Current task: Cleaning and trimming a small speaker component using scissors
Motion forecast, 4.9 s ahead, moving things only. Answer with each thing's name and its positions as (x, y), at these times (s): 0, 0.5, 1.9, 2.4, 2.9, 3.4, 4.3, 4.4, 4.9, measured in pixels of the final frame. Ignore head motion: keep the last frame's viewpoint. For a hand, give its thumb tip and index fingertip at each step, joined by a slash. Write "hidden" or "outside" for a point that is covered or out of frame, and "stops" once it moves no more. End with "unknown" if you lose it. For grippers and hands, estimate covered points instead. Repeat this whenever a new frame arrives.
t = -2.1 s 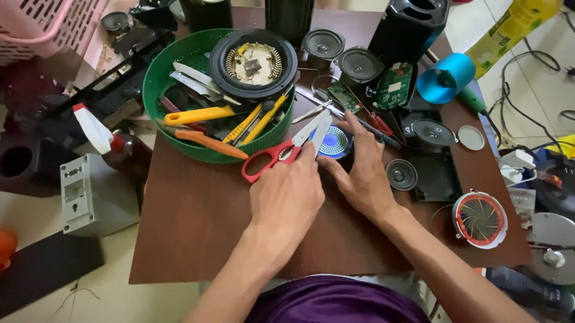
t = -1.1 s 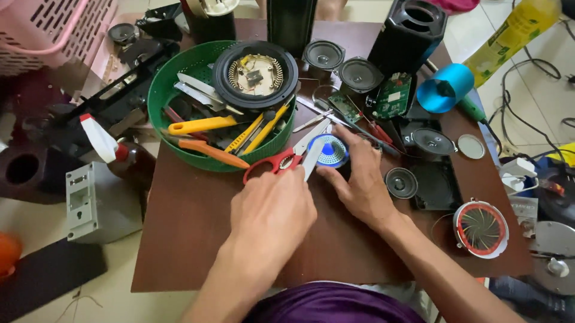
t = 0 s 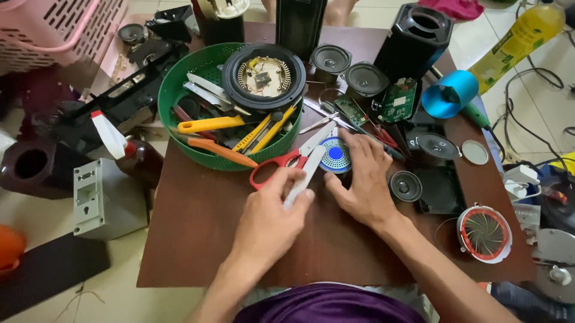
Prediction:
flat silver metal file: (304, 178) (316, 157) (311, 169) (315, 157) (309, 169) (319, 158) (316, 161) stops
left hand: (305, 197)/(303, 177) (311, 184)/(316, 168) (289, 192)/(303, 207) (305, 176)/(312, 195) (296, 191)/(305, 207) (304, 179)/(313, 199) (308, 189)/(316, 169) (310, 188)/(317, 172) (303, 192)/(316, 183)
right hand: (329, 178)/(341, 131) (315, 172)/(338, 133) (311, 178)/(330, 137) (311, 177)/(330, 137) (310, 179)/(327, 139) (313, 178)/(329, 139) (322, 171)/(353, 130) (323, 172)/(348, 131) (324, 169)/(342, 127)

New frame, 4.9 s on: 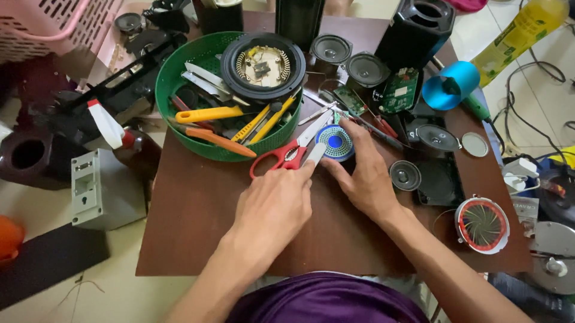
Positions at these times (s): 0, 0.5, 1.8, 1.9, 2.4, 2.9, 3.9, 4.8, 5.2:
small round speaker with blue and white grille: (334, 143) (333, 144) (333, 145) (335, 145) (332, 148) (331, 149) (341, 154) (335, 154) (332, 156)
flat silver metal file: (314, 156) (321, 141) (320, 135) (316, 148) (318, 145) (315, 148) (320, 159) (324, 149) (321, 145)
left hand: (301, 184)/(314, 175) (308, 163)/(318, 166) (308, 157)/(318, 158) (302, 173)/(316, 179) (306, 167)/(318, 170) (302, 173)/(315, 172) (309, 188)/(319, 169) (313, 181)/(316, 161) (311, 175)/(313, 160)
right hand: (323, 161)/(341, 118) (321, 162)/(338, 117) (320, 163)/(335, 119) (323, 163)/(336, 120) (321, 167)/(331, 125) (319, 167)/(331, 125) (323, 170)/(346, 127) (323, 175)/(336, 131) (322, 178)/(333, 133)

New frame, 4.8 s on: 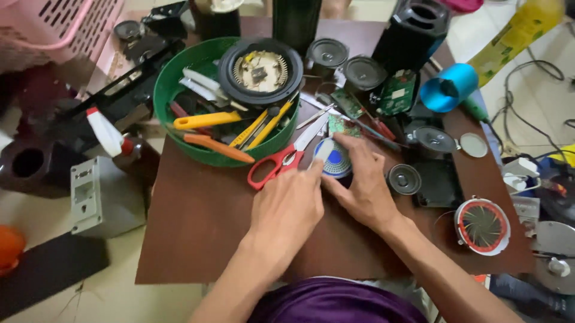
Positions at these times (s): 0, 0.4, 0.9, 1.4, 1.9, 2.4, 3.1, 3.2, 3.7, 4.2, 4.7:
flat silver metal file: (323, 153) (320, 149) (312, 177) (314, 157) (321, 158) (329, 146) (327, 139) (322, 153) (322, 145) (311, 147) (327, 159)
left hand: (312, 185)/(315, 165) (311, 180)/(313, 164) (303, 209)/(307, 187) (308, 186)/(315, 166) (309, 192)/(319, 168) (315, 174)/(323, 155) (316, 167)/(322, 150) (308, 185)/(317, 165) (313, 176)/(316, 162) (304, 185)/(306, 156) (320, 192)/(323, 167)
right hand: (323, 179)/(335, 135) (322, 181)/(332, 137) (323, 179)/(335, 133) (318, 172)/(354, 137) (323, 167)/(346, 125) (322, 171)/(342, 128) (320, 172)/(338, 129) (319, 171)/(341, 126) (323, 175)/(339, 134) (321, 172)/(355, 123) (326, 170)/(350, 126)

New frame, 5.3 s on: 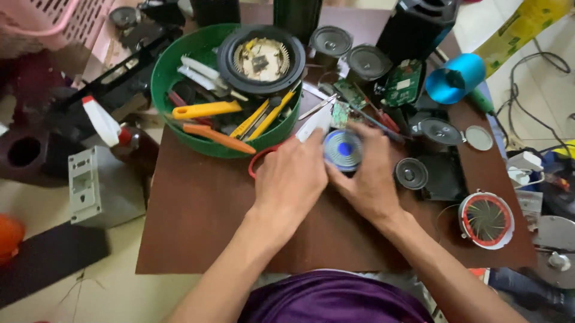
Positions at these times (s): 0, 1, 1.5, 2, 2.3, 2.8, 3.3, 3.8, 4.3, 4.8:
small round speaker with blue and white grille: (343, 150) (354, 158) (349, 159) (371, 166) (389, 163) (396, 165) (360, 138) (348, 134) stops
flat silver metal file: (320, 127) (302, 132) (324, 121) (299, 142) stops
dark knife with teal-banded handle: (383, 128) (383, 128) (383, 128) (383, 128) (392, 134) (370, 118) (338, 94) (304, 137) (306, 141) (303, 144)
left hand: (313, 153)/(318, 135) (312, 176)/(305, 149) (321, 165)/(316, 141) (361, 112)/(360, 112) (378, 131)/(385, 130) (384, 126)/(393, 122) (329, 136)/(315, 117) (283, 177)/(294, 153) (298, 173)/(303, 144) (295, 182)/(298, 153)
right hand: (323, 165)/(352, 121) (343, 179)/(366, 135) (339, 178)/(360, 137) (354, 182)/(395, 152) (371, 175)/(413, 150) (368, 176)/(419, 151) (335, 157)/(381, 121) (331, 153)/(369, 120) (330, 153)/(365, 124) (326, 154)/(368, 128)

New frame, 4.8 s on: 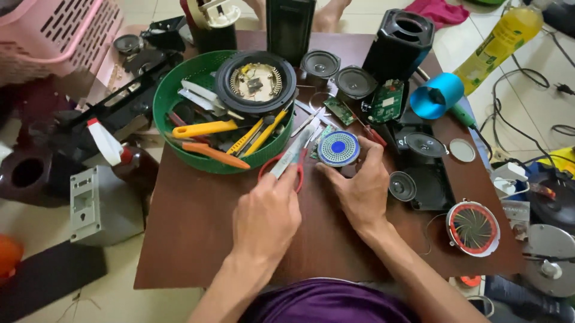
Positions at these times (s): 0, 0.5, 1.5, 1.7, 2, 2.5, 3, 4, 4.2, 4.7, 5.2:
dark knife with teal-banded handle: (296, 157) (310, 164) (308, 160) (302, 150) (296, 148) (295, 180) (291, 167) (298, 179) (303, 185) (297, 175) (301, 186)
left hand: (289, 193)/(292, 166) (301, 204)/(307, 169) (297, 193)/(305, 175) (287, 178)/(293, 157) (283, 174)/(287, 156) (280, 193)/(283, 189) (283, 195)/(287, 178) (286, 206)/(291, 188) (288, 212)/(294, 192) (286, 202)/(291, 181) (284, 217)/(292, 194)

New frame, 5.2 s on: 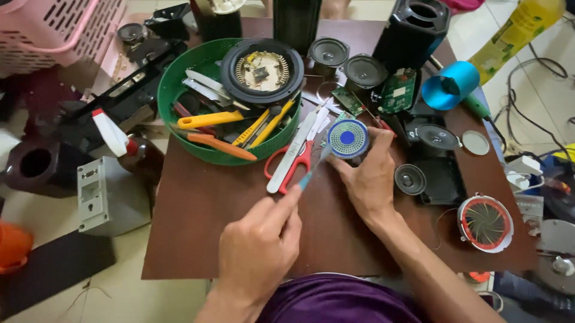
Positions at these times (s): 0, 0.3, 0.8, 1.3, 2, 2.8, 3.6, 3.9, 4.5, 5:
dark knife with teal-banded handle: (305, 180) (310, 175) (335, 178) (303, 168) (314, 145) (310, 143) (307, 163) (308, 161) (293, 155) (309, 165)
left hand: (289, 212)/(296, 188) (294, 207)/(300, 179) (319, 214)/(328, 184) (294, 199)/(302, 172) (304, 172)/(314, 151) (304, 169)/(311, 146) (298, 185)/(303, 167) (299, 192)/(303, 171) (285, 178)/(289, 160) (300, 188)/(304, 169)
right hand: (330, 156)/(370, 133) (326, 155)/(369, 132) (324, 158)/(370, 133) (327, 154)/(371, 134) (323, 158)/(367, 133) (340, 141)/(357, 140) (339, 146)/(357, 155) (338, 147)/(355, 158) (343, 151)/(353, 144) (343, 149)/(363, 145)

